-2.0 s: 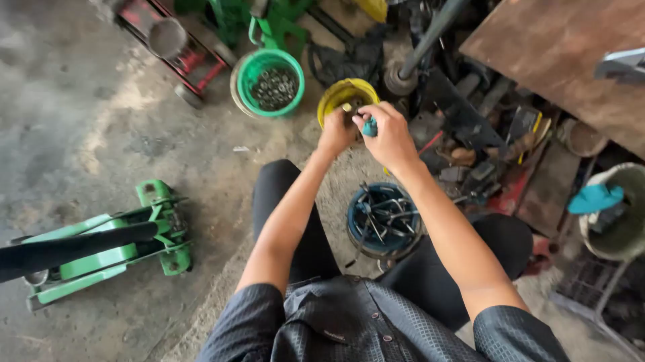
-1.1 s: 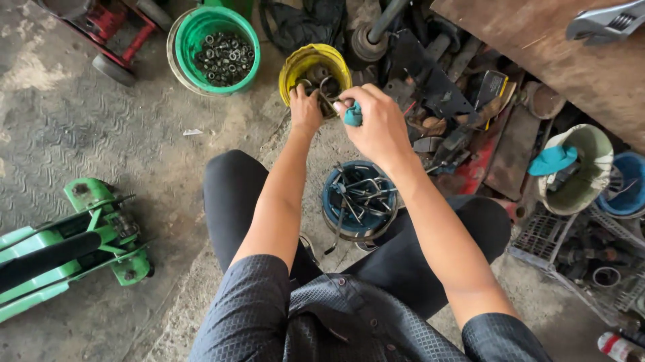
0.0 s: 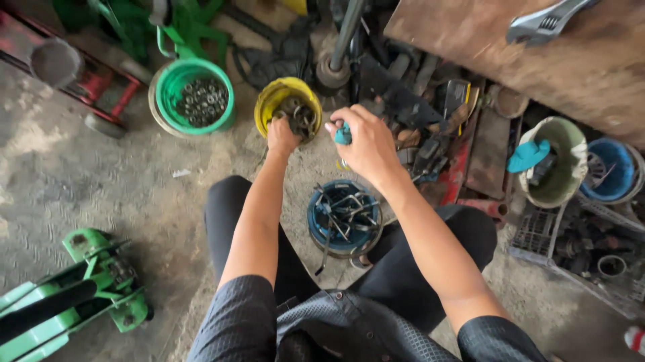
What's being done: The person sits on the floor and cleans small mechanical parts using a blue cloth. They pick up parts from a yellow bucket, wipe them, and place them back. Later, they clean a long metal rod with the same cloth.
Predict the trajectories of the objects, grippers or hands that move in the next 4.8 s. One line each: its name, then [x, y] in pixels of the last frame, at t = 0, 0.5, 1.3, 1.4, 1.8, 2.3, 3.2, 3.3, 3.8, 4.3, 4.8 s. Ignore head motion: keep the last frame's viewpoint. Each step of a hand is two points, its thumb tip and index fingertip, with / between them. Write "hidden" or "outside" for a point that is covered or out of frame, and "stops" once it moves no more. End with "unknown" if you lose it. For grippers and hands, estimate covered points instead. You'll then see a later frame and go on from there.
teal cleaning cloth: [343, 135] [381, 119] [451, 179] [452, 183] [404, 203] [410, 171] [436, 171] [429, 172] [407, 184] [398, 203] [416, 194]
large rubber bushing with silver sleeve: [280, 121] [326, 110] [419, 191] [418, 191] [382, 185] [392, 192] [407, 177] [395, 176] [372, 193] [368, 197] [376, 198]
left hand: [301, 136]/[291, 120] [332, 115]/[326, 98] [419, 162]/[429, 150] [413, 157]/[427, 149] [369, 150]/[392, 143] [382, 159]/[391, 170] [417, 179]/[400, 160] [401, 174]/[389, 159] [364, 183]/[381, 171] [353, 176]/[380, 172] [347, 183]/[366, 173]
right hand: [328, 127]/[334, 119] [362, 101]/[367, 98] [461, 169]/[436, 153] [454, 178]/[439, 155] [399, 187]/[391, 160] [409, 167]/[393, 147] [437, 172]/[426, 163] [430, 174]/[424, 166] [409, 178]/[391, 167] [377, 211]/[384, 178] [413, 192]/[398, 178]

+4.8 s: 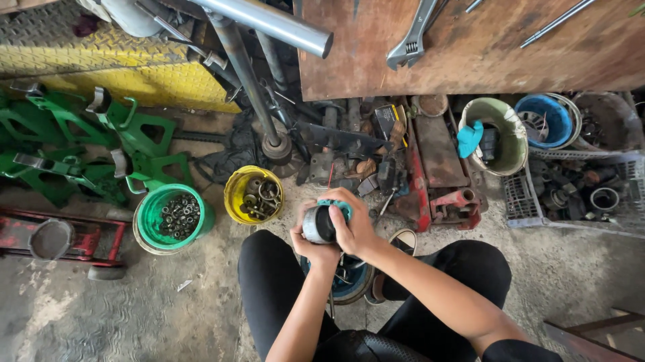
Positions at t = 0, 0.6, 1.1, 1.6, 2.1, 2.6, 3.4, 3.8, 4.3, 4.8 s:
teal cleaning cloth: [339, 207] hidden hidden [347, 189] [342, 210] [319, 221] [306, 223] [307, 226] [316, 185] [317, 193]
large rubber bushing with silver sleeve: [319, 224] [338, 219] [331, 214] [332, 209] [323, 219] [315, 226] [295, 214] [283, 212] [277, 220] [303, 212]
left hand: [298, 222]/[312, 207] [334, 224]/[337, 199] [326, 213]/[324, 197] [319, 201]/[320, 196] [310, 203]/[319, 198] [306, 206]/[324, 204] [280, 213]/[296, 208] [263, 214]/[277, 200] [251, 215]/[272, 197] [280, 208]/[290, 190]
right hand: [330, 206]/[323, 201] [340, 195]/[346, 228] [339, 199]/[330, 214] [343, 198]/[337, 197] [334, 206]/[335, 200] [311, 231]/[303, 210] [304, 235]/[293, 220] [310, 239]/[295, 222] [323, 191]/[316, 181] [311, 194]/[300, 188]

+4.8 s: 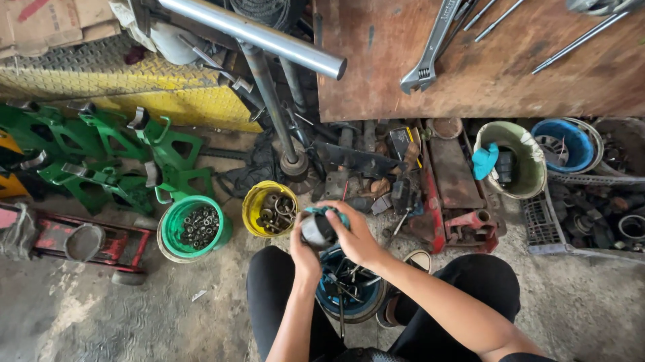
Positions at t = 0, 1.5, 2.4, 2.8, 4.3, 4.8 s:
teal cleaning cloth: [333, 213] [329, 231] [346, 201] [340, 216] [345, 220] [328, 210]
large rubber bushing with silver sleeve: [319, 231] [322, 244] [335, 216] [339, 238] [320, 209] [286, 200]
left hand: [296, 228]/[306, 210] [296, 229]/[335, 219] [334, 213]/[328, 197] [326, 225]/[339, 226] [335, 222]/[302, 198] [298, 206]/[275, 189]
right hand: [326, 214]/[317, 208] [324, 226]/[310, 220] [347, 198]/[342, 191] [334, 202]/[326, 200] [341, 209]/[334, 211] [334, 210]/[320, 211]

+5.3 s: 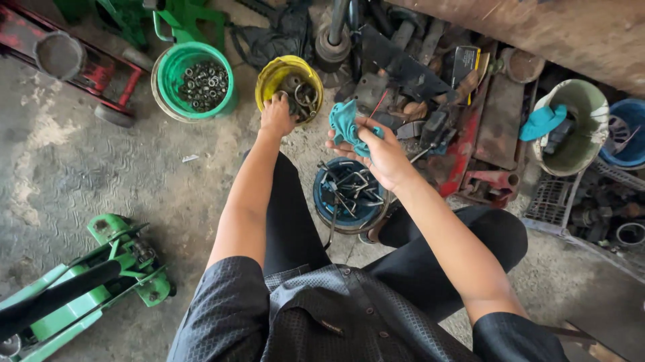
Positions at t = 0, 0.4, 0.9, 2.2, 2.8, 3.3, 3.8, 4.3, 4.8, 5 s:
teal cleaning cloth: [349, 127] [355, 126] [358, 144] [417, 105] [315, 103] [347, 91] [340, 87] [331, 92] [305, 113] [305, 113]
small silver metal sleeve: hidden hidden hidden [377, 77] [303, 104] [344, 106] [332, 104] [329, 108] [303, 112] [295, 114]
left hand: [298, 118]/[284, 96] [283, 114]/[275, 102] [283, 101]/[282, 92] [368, 67]/[381, 67] [297, 99]/[314, 110] [329, 94]/[350, 97] [326, 94]/[339, 102] [327, 107]/[335, 104] [316, 105]/[330, 104] [306, 100]/[321, 99]
right hand: [358, 125]/[341, 121] [364, 123]/[349, 118] [368, 143]/[354, 141] [424, 99]/[424, 108] [306, 116]/[310, 93] [355, 81]/[356, 93] [336, 77]/[345, 85] [332, 82]/[333, 93] [307, 117]/[303, 102] [312, 121]/[302, 106]

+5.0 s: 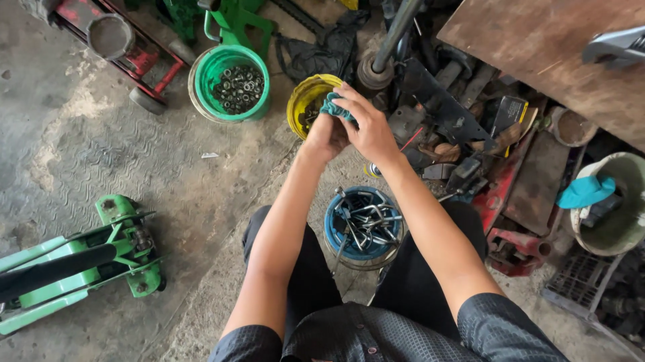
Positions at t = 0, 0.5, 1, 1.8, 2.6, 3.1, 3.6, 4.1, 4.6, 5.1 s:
teal cleaning cloth: [337, 107] [376, 92] [370, 100] [382, 108] [377, 101] [376, 101] [387, 98] [359, 103] [358, 125] [368, 120]
small silver metal sleeve: [322, 113] [305, 115] [322, 116] [352, 76] hidden hidden hidden hidden hidden hidden
dark stepped bushing: hidden hidden hidden hidden [313, 100] [310, 96] [316, 72] [352, 133] [344, 133] [351, 125]
left hand: [336, 101]/[350, 103] [301, 114]/[296, 117] [321, 118]/[318, 113] [362, 74]/[360, 82] [321, 97]/[306, 99] [319, 96]/[295, 93] [312, 64]/[307, 59] [344, 114]/[357, 128] [337, 114]/[349, 117] [337, 107]/[352, 110]
right hand: [342, 116]/[336, 99] [375, 83]/[374, 75] [369, 93]/[366, 90] [394, 87]/[377, 93] [383, 83]/[373, 83] [380, 84]/[372, 84] [393, 92]/[387, 86] [361, 101]/[366, 86] [355, 117]/[344, 115] [353, 113]/[350, 109]

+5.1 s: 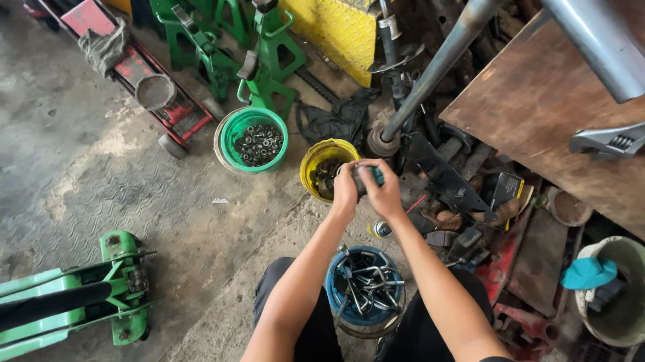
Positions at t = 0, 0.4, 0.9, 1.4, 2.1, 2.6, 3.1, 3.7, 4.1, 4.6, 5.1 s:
teal cleaning cloth: [376, 176] [373, 179] [378, 173] [385, 165] [382, 171] [369, 187] [392, 181] [390, 177] [394, 171] [369, 176] [351, 170]
dark stepped bushing: [360, 180] [352, 172] [354, 169] [354, 165] [357, 168] [352, 166] [363, 175] [360, 173] [369, 179] [368, 194] [341, 170]
thin wire ring: hidden hidden hidden hidden [336, 161] [349, 165] [374, 154] [363, 162] [355, 167] [347, 173] hidden
left hand: [349, 164]/[361, 167] [335, 159]/[352, 162] [337, 159]/[355, 157] [340, 154]/[355, 155] [349, 154]/[360, 154] [353, 155]/[354, 158] [349, 158]/[363, 159] [351, 155]/[358, 160] [355, 156]/[366, 166] [354, 160]/[372, 171] [329, 154]/[352, 159]
right hand: [363, 169]/[360, 166] [365, 169]/[363, 166] [371, 160]/[365, 156] [399, 148]/[390, 148] [376, 157]/[372, 153] [345, 193]/[349, 171] [383, 155]/[377, 162] [371, 173]/[375, 180] [385, 159]/[381, 160] [376, 174]/[363, 168] [355, 186]/[350, 154]

